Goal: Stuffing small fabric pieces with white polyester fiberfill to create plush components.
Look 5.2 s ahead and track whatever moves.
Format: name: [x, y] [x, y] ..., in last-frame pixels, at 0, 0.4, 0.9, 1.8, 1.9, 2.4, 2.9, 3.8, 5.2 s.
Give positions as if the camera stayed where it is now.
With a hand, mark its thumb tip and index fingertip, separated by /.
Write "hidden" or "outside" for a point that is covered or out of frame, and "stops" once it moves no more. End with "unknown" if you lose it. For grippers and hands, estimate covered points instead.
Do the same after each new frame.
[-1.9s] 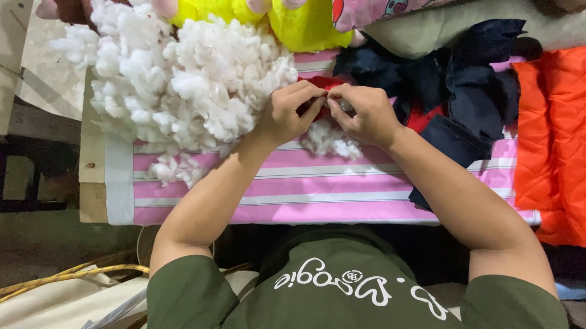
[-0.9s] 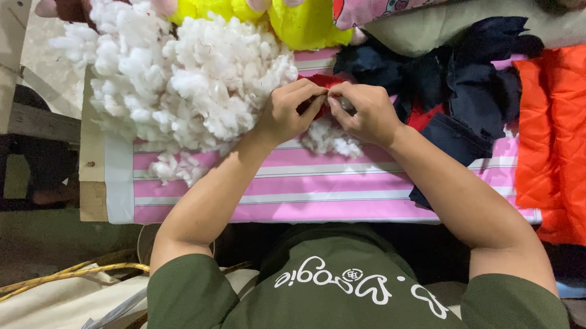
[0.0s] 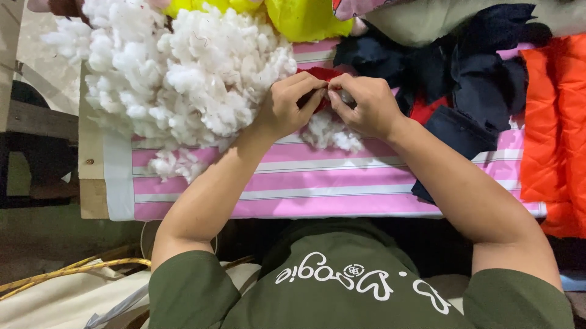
small red fabric piece: [322, 80] [319, 80] [319, 79] [323, 71] [323, 74] [320, 76] [316, 77] [311, 78] [309, 79]
small white fiberfill tuft: hidden hidden hidden [328, 86] [328, 86] [330, 87] [341, 75] hidden hidden
left hand: [325, 87]/[329, 88] [323, 90]/[331, 89] [323, 88]/[330, 89] [321, 79]/[325, 79] [321, 79]/[324, 78] [315, 77]/[325, 77] [314, 74]/[324, 74] [299, 73]/[315, 80] [296, 76]/[307, 78]
right hand: [330, 94]/[328, 89] [331, 95]/[332, 91] [331, 92]/[332, 92] [327, 86]/[322, 76] [331, 83]/[327, 81] [335, 84]/[333, 82] [344, 73]/[347, 65] [344, 83]/[337, 86] [329, 102]/[330, 89]

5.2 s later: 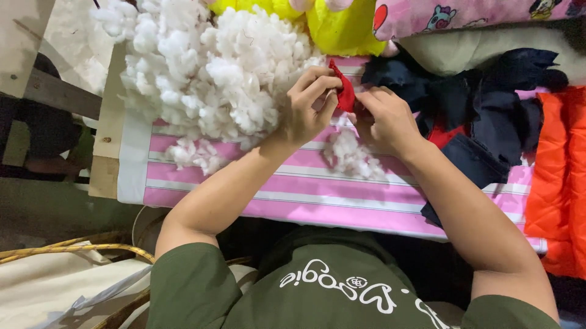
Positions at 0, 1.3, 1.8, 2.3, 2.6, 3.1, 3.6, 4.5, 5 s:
small red fabric piece: [343, 90] [349, 89] [350, 87] [369, 93] [383, 77] [395, 74] [397, 79] [406, 74] [400, 84]
left hand: [331, 85]/[342, 88] [347, 95]/[354, 96] [342, 93]/[351, 94] [360, 105]/[359, 88] [363, 148]/[361, 133] [352, 99]/[356, 97] [352, 104]/[357, 101] [356, 101]/[363, 95] [360, 87]/[365, 86]
right hand: [351, 115]/[354, 103] [371, 98]/[366, 100] [353, 103]/[361, 79] [367, 92]/[369, 88] [396, 80]/[396, 76] [414, 77]/[414, 59] [411, 74]/[411, 80] [420, 72]/[420, 63] [411, 71]/[408, 80]

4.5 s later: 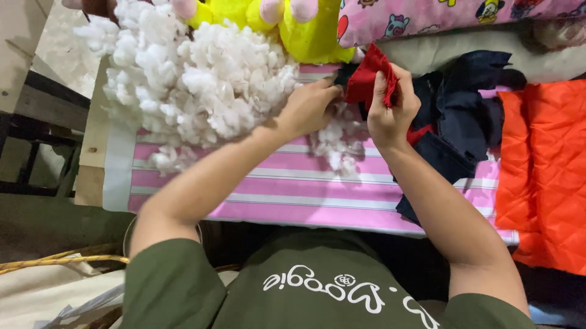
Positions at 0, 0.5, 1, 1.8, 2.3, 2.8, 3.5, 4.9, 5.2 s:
small red fabric piece: [370, 78] [366, 87] [357, 90] [349, 93] [345, 94] [350, 96] [337, 109] [327, 91] [328, 90]
small white fiberfill tuft: hidden [334, 92] [331, 93] [325, 92] [324, 93] [322, 91] [329, 96] hidden hidden
left hand: [331, 106]/[338, 100] [329, 91]/[333, 91] [326, 92]/[328, 94] [320, 88]/[326, 85] [319, 94]/[325, 97] [317, 87]/[326, 86] [335, 103]/[336, 90] [329, 99]/[332, 98] [328, 97]/[328, 96]
right hand: [382, 75]/[382, 68] [375, 75]/[374, 84] [350, 86]/[358, 88] [347, 92]/[352, 89] [347, 90]/[340, 85] [351, 90]/[348, 80] [328, 103]/[330, 91] [342, 101]/[339, 92] [332, 100]/[335, 103]

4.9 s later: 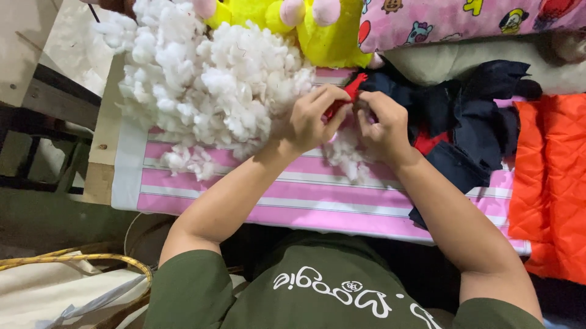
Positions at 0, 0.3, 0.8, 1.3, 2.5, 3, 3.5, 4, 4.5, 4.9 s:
small red fabric piece: [346, 95] [347, 94] [350, 103] [349, 108] [348, 110] [343, 100] [343, 98] [347, 97] [347, 99] [342, 96]
left hand: [349, 103]/[352, 102] [347, 101]/[347, 100] [338, 97]/[352, 94] [346, 98]/[353, 99] [349, 97]/[353, 95] [346, 97]/[347, 101] [343, 95]/[347, 98] [348, 99]/[350, 100] [353, 106]/[354, 106] [348, 100]/[350, 100]
right hand: [359, 105]/[358, 97] [350, 104]/[353, 107] [362, 106]/[362, 111] [359, 106]/[358, 108] [354, 104]/[353, 97] [356, 105]/[354, 88] [353, 101]/[357, 101] [353, 98]/[359, 94] [360, 98]/[364, 98] [361, 103]/[353, 95]

